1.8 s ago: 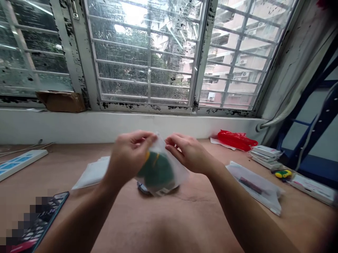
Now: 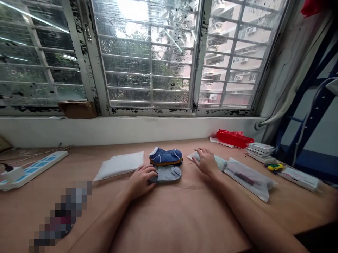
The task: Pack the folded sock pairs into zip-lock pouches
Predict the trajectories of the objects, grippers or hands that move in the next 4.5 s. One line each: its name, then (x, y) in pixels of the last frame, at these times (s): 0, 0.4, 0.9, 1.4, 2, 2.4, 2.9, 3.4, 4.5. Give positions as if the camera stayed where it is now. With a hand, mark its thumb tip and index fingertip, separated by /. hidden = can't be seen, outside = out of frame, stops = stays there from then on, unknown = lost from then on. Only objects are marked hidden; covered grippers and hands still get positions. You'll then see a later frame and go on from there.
grey socks with blue cuffs: (166, 174) (161, 175) (162, 176) (166, 181) (172, 176) (156, 193) (169, 177) (174, 175) (160, 151)
frosted zip-lock pouch: (120, 165) (120, 165) (120, 165) (120, 165) (125, 163) (143, 164) (164, 169) (160, 168) (169, 178)
left hand: (154, 184)/(159, 178) (154, 177)/(158, 175) (157, 174)/(156, 170) (160, 177)/(161, 172) (119, 163)/(121, 162) (134, 161)/(138, 161) (151, 172)/(155, 169) (144, 170)/(143, 175) (158, 181)/(161, 186)
right hand: (193, 158)/(194, 151) (163, 186)/(162, 173) (170, 172)/(168, 171) (166, 179)/(168, 179) (173, 174)/(173, 173) (162, 192)/(162, 187) (174, 175)/(171, 172) (179, 173)/(174, 171) (162, 150)/(160, 148)

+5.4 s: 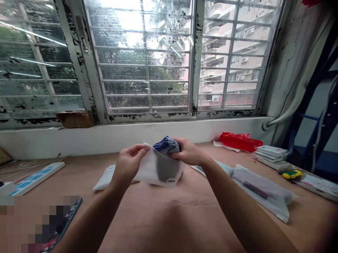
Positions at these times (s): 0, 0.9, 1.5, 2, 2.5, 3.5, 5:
grey socks with blue cuffs: (167, 157) (160, 164) (160, 163) (160, 162) (158, 175) (136, 161) hidden
frosted zip-lock pouch: (160, 167) (160, 166) (160, 165) (162, 166) (158, 171) (141, 157) (208, 165)
left hand: (151, 147)/(151, 149) (164, 147)/(166, 147) (167, 148)/(170, 147) (164, 147)/(164, 148) (160, 144)/(159, 149) (131, 129)/(129, 129) (153, 181)/(153, 182)
right hand: (171, 156)/(165, 151) (160, 166)/(163, 166) unknown

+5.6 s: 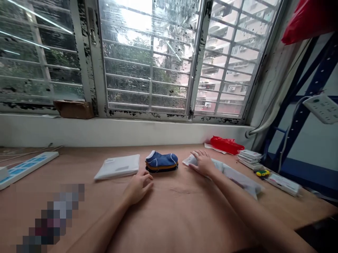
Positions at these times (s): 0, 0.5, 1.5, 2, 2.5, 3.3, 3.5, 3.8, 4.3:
blue striped socks: (162, 159) (156, 160) (157, 181) (156, 177) (159, 182) (169, 178) (166, 181) (153, 188) (160, 181)
frosted zip-lock pouch: (119, 167) (119, 167) (119, 167) (119, 167) (119, 167) (125, 164) (126, 164) (132, 163) (154, 171)
left hand: (153, 182)/(153, 182) (150, 182)/(152, 182) (155, 179)/(153, 171) (148, 167)/(148, 166) (153, 171)/(153, 169) (120, 171)/(121, 169) (118, 164)/(118, 163) (130, 155)/(131, 155) (149, 162)/(148, 164)
right hand: (189, 164)/(190, 153) (162, 168)/(160, 160) (164, 180)/(160, 174) (164, 181)/(162, 178) (161, 177)/(161, 178) (166, 173)/(171, 176) (164, 178)/(166, 177) (158, 186)/(155, 182) (163, 182)/(161, 176)

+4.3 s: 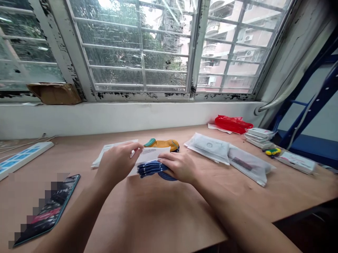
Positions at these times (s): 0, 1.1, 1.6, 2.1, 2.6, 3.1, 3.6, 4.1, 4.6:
blue striped socks: (156, 169) (167, 120) (139, 142) (158, 153) (163, 151) (162, 134) (162, 138) (158, 141) (157, 141)
frosted zip-lock pouch: (148, 159) (152, 174) (158, 179) (154, 172) (156, 163) (162, 140) (164, 139) (164, 143) (163, 142)
left hand: (141, 149)/(142, 150) (139, 166)/(138, 175) (150, 176)/(154, 177) (142, 165)/(143, 166) (141, 148)/(143, 152) (155, 120)/(153, 120) (163, 120)/(162, 120) (163, 122)/(163, 122) (158, 119)/(157, 122)
right hand: (160, 169)/(158, 163) (168, 111)/(165, 113) (143, 138)/(142, 138) (162, 153)/(156, 149) (163, 151)/(160, 148) (162, 131)/(163, 135) (155, 140)/(160, 141) (147, 142)/(144, 135) (156, 137)/(160, 141)

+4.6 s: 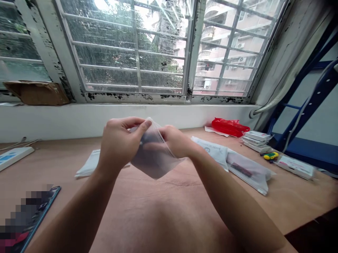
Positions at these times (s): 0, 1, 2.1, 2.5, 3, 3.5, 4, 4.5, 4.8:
blue striped socks: hidden hidden (206, 148) (203, 151) (212, 155) stops
frosted zip-lock pouch: (155, 151) hidden (212, 151) (207, 155) (215, 165) stops
mustard yellow socks with green cuffs: (149, 154) (149, 154) (149, 154) (149, 154) (137, 158) (136, 158) (119, 195) (119, 205) (111, 217)
left hand: (150, 123)/(149, 126) (149, 120)/(149, 123) (141, 166)/(142, 172) (143, 169)/(144, 174) (139, 173)/(142, 175) (139, 172)/(141, 168) (143, 174)/(142, 169) (147, 186)/(141, 173) (145, 191)/(141, 179)
right hand: (148, 144)/(153, 148) (168, 164)/(166, 140) (202, 143)/(202, 134) (200, 145)/(201, 136) (158, 161)/(154, 152) (159, 157)/(157, 154) (159, 168)/(154, 162) (152, 184)/(151, 168) (152, 183)/(151, 173)

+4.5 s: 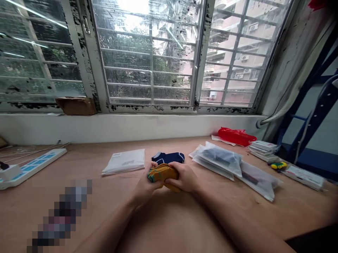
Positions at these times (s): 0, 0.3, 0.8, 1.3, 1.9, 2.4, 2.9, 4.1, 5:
mustard yellow socks with green cuffs: (164, 175) (164, 178) (166, 179) (169, 179) (172, 176) (171, 177) (158, 184) (181, 135) (176, 160)
frosted zip-lock pouch: (125, 161) (125, 161) (125, 161) (125, 161) (125, 161) (128, 161) (157, 169) (162, 174) (174, 173)
left hand: (164, 182)/(158, 171) (163, 186)/(159, 176) (160, 175)/(163, 169) (154, 170)/(154, 166) (127, 169)/(128, 171) (127, 164)/(128, 156) (149, 169)/(158, 165) (152, 170)/(151, 178) (156, 169)/(155, 164)
right hand: (167, 182)/(166, 168) (167, 181)/(166, 172) (165, 180)/(164, 167) (169, 175)/(172, 174) (172, 172)/(174, 172) (172, 173)/(173, 172) (169, 180)/(165, 179) (181, 127)/(179, 127) (179, 159)/(177, 158)

